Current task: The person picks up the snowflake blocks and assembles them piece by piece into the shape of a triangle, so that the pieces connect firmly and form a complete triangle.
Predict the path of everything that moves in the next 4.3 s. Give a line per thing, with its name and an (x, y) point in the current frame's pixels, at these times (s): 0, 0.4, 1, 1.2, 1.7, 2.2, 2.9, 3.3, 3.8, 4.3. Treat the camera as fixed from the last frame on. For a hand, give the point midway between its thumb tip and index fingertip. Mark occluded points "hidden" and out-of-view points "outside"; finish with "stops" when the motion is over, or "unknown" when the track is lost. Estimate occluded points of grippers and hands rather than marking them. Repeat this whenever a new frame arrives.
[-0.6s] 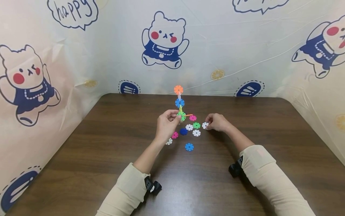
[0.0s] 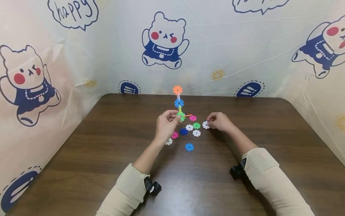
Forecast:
multicolored snowflake block assembly: (179, 104) (179, 104) (181, 105) (181, 105) (182, 105) (181, 106) (179, 105) (179, 106) (174, 105) (171, 105)
orange snowflake block: (188, 115) (189, 116) (190, 117) (190, 117) (191, 117) (190, 118) (187, 117) (186, 117) (183, 117) (179, 116)
white snowflake block: (206, 125) (206, 124) (202, 119) (201, 118) (198, 115) (196, 117) (193, 117) (193, 117) (188, 115) (185, 115)
left hand: (175, 115) (175, 115) (177, 116) (177, 116) (177, 116) (177, 118) (175, 117) (174, 117) (170, 116) (167, 116)
right hand: (203, 123) (204, 122) (200, 118) (199, 117) (197, 115) (193, 117) (190, 117) (190, 117) (188, 115) (190, 119)

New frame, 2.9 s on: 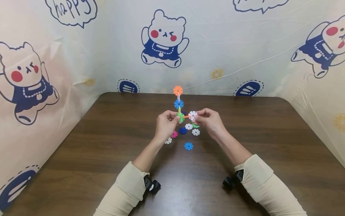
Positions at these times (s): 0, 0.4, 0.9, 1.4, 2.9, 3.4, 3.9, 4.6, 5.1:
multicolored snowflake block assembly: (179, 104) (178, 105) (174, 104) (171, 104) (172, 104) (173, 104) (174, 106) (175, 108) (178, 109)
orange snowflake block: (187, 116) (186, 117) (182, 116) (179, 115) (181, 115) (181, 116) (183, 117) stops
white snowflake block: (193, 116) (192, 116) (188, 114) (185, 114) (187, 114) (187, 114) (189, 116) stops
green snowflake block: (196, 125) (196, 125) (196, 125) (196, 125) (197, 126) (198, 119) (199, 114) (198, 116) (189, 120)
left hand: (174, 116) (174, 116) (170, 115) (167, 115) (169, 115) (169, 115) (169, 117) (171, 119) (174, 120)
right hand: (190, 116) (189, 116) (188, 114) (189, 118) (194, 124) (197, 118) (198, 114) (197, 115) (189, 116)

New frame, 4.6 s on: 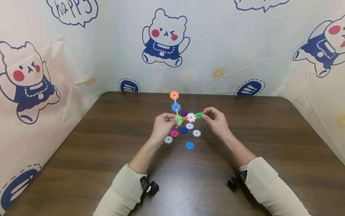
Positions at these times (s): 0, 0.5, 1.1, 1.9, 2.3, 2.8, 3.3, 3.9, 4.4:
green snowflake block: (199, 116) (190, 119) (201, 108) (198, 111) (197, 111) (198, 110) (199, 110) stops
right hand: (197, 114) (190, 115) (200, 106) (196, 110) (195, 111) (196, 108) (196, 109) (195, 111) (195, 112)

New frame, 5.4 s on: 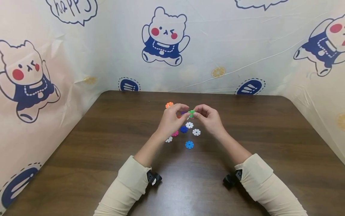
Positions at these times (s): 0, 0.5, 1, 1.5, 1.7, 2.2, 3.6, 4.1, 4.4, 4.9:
multicolored snowflake block assembly: (169, 106) (166, 110) (160, 110) (157, 109) (157, 109) (158, 109) (162, 113) stops
white snowflake block: (189, 117) (185, 119) (178, 118) (175, 117) (175, 117) (176, 117) (181, 122) hidden hidden hidden
green snowflake block: (191, 113) (189, 115) (182, 114) (179, 113) (179, 112) (180, 113) (186, 118) stops
white snowflake block: (196, 132) (196, 132) (196, 132) (196, 132) (196, 132) (197, 133) (196, 117) (194, 116) (193, 117) (191, 117)
left hand: (185, 112) (182, 115) (174, 113) (171, 112) (171, 112) (172, 113) (178, 118) stops
right hand: (189, 113) (188, 113) (190, 121) (191, 130) (191, 131) (192, 133) (194, 115) (192, 115) (190, 116) (188, 117)

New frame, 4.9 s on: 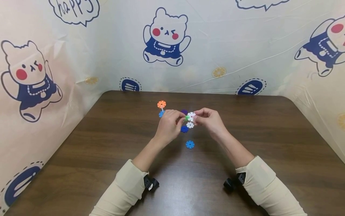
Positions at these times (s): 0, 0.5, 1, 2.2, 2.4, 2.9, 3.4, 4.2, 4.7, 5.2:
multicolored snowflake block assembly: (162, 113) (161, 113) (158, 113) (153, 113) (153, 113) (152, 113) (153, 114) (154, 114) (157, 113) (157, 111)
green snowflake block: (187, 118) (186, 119) (184, 118) (178, 115) stops
white snowflake block: (191, 116) (191, 117) (188, 116) (183, 113) stops
left hand: (180, 118) (180, 118) (177, 118) (172, 115) stops
right hand: (189, 116) (190, 113) (191, 113) (190, 115) (191, 115) (193, 111) (197, 111) (194, 112) (191, 112) (190, 112)

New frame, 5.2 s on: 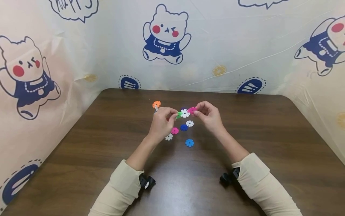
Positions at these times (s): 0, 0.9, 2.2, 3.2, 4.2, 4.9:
multicolored snowflake block assembly: (157, 109) (156, 109) (172, 116) (170, 122) (164, 108) (155, 103)
orange snowflake block: hidden hidden (176, 119) (176, 125) (169, 108) (160, 103)
white snowflake block: hidden hidden (182, 116) (182, 121) (173, 104) (164, 98)
green snowflake block: (180, 115) (180, 115) (189, 112) (188, 117) (179, 101) (168, 95)
white snowflake block: (185, 113) (185, 113) (196, 110) (195, 114) (184, 98) (172, 91)
pink snowflake block: (192, 110) (192, 110) (203, 107) (202, 110) (189, 95) (177, 88)
left hand: (173, 115) (173, 114) (151, 101) (155, 105) (145, 95) (137, 93)
right hand: (190, 111) (189, 111) (200, 107) (199, 110) (188, 125) (184, 143)

